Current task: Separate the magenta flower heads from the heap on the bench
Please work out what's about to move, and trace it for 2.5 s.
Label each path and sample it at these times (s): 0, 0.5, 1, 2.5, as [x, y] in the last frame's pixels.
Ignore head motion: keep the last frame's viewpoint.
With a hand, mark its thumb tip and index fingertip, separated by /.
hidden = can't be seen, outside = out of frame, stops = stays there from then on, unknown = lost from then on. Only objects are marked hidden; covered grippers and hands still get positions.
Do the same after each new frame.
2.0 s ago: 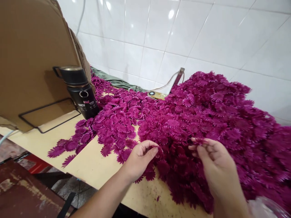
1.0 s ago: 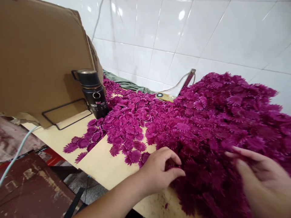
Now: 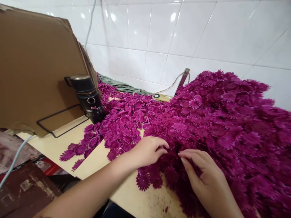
small stack of magenta flower heads: hidden hidden [141, 124] [174, 148]
left hand: [165, 151]/[170, 151] [143, 123]/[142, 123] [140, 123]/[140, 125] [175, 144]/[173, 151]
right hand: [185, 160]/[179, 157] [183, 163]/[175, 162] [180, 164]/[173, 164] [178, 146]/[174, 151]

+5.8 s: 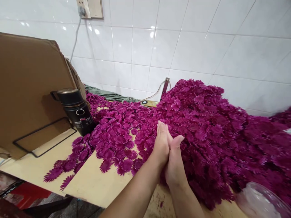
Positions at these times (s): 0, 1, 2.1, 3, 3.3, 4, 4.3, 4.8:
small stack of magenta flower heads: hidden hidden [163, 129] [162, 146] [159, 144] [161, 141] [160, 143] [155, 143]
left hand: [154, 120]/[157, 119] [159, 128]/[162, 125] unknown

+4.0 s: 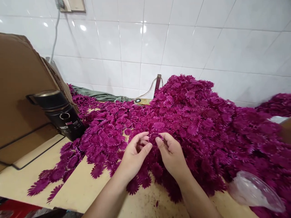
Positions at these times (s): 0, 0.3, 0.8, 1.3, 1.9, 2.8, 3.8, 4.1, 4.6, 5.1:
small stack of magenta flower heads: [153, 139] [153, 141] [148, 142] [142, 143] [145, 141] [141, 140] [142, 144] [144, 142] [136, 148] [139, 140]
magenta fabric flower head: hidden hidden hidden hidden hidden hidden hidden [149, 137] [149, 127] hidden
left hand: [153, 142]/[150, 135] [156, 144]/[155, 140] [149, 140]/[147, 141] [143, 136]/[140, 146] [146, 141]/[145, 142] [140, 137]/[141, 145] [145, 145]/[146, 142] [144, 143]/[146, 144] [138, 145]/[137, 147] [141, 139]/[141, 138]
right hand: [157, 138]/[156, 143] [157, 137]/[159, 147] [152, 147]/[145, 139] [143, 147]/[146, 146] [150, 136]/[148, 140] [144, 144]/[142, 138] [147, 142]/[144, 146] [150, 132]/[151, 135] [150, 130]/[154, 126] [144, 141]/[146, 139]

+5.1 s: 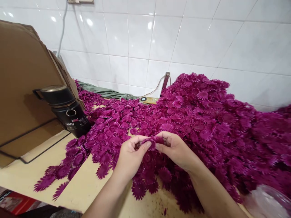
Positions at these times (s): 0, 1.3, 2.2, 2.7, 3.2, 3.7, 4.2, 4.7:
small stack of magenta flower heads: [148, 144] [149, 156] [142, 151] [146, 149] [142, 148] [144, 145] [141, 148] [136, 150]
left hand: [150, 142]/[150, 141] [151, 150]/[145, 160] [145, 150]/[142, 158] [147, 147]/[142, 157] [145, 148]/[143, 152] [145, 149]/[145, 157] [141, 146]/[141, 152] [131, 140]/[130, 150]
right hand: [154, 144]/[155, 143] [176, 121]/[172, 121] [175, 123]/[174, 121] [148, 149]/[149, 149] [147, 147]/[145, 145] [147, 145]/[146, 150] [141, 145]/[152, 153] [138, 158]/[150, 162]

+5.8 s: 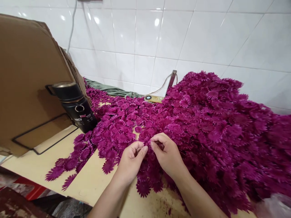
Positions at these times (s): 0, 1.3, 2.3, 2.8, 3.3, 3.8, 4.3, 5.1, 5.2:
magenta fabric flower head: hidden hidden hidden hidden hidden hidden hidden [180, 116] [172, 120]
left hand: [151, 146]/[145, 153] [146, 145]/[145, 149] [151, 149]/[154, 149] [149, 146]/[148, 145] [146, 145]/[148, 142] [148, 145]/[150, 144] [149, 140]/[147, 147] [148, 143]/[144, 150] [148, 144]/[145, 147]
right hand: [152, 143]/[150, 145] [154, 136]/[160, 146] [151, 139]/[162, 148] [162, 136]/[160, 131] [162, 135]/[160, 138] [157, 135]/[161, 142] [159, 136]/[158, 132] [182, 120]/[180, 117] [178, 123]/[175, 117]

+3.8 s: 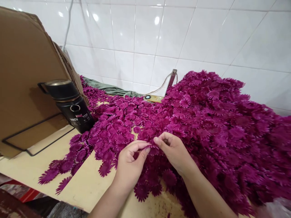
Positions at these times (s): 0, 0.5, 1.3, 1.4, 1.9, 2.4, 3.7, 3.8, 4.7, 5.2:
small stack of magenta flower heads: [153, 148] [149, 145] [146, 146] [147, 145] [146, 149] [149, 143] [140, 151] [144, 152] [141, 151] [150, 153]
magenta fabric flower head: hidden hidden [181, 116] [172, 121] hidden hidden hidden hidden hidden hidden
left hand: [147, 148]/[149, 146] [148, 142]/[146, 150] [147, 145]/[143, 152] [147, 146]/[144, 149] [149, 144]/[145, 152] [151, 145]/[149, 150] [144, 149]/[143, 149] [147, 149]/[144, 152] [146, 150]/[144, 153] [154, 150]/[148, 158]
right hand: [156, 137]/[161, 144] [158, 138]/[158, 133] [182, 120]/[180, 117] [178, 124]/[175, 118] [151, 145]/[150, 146] [157, 136]/[155, 140] [207, 120]/[205, 113] [205, 126]/[201, 116] [206, 121]/[206, 117] [151, 155]/[150, 148]

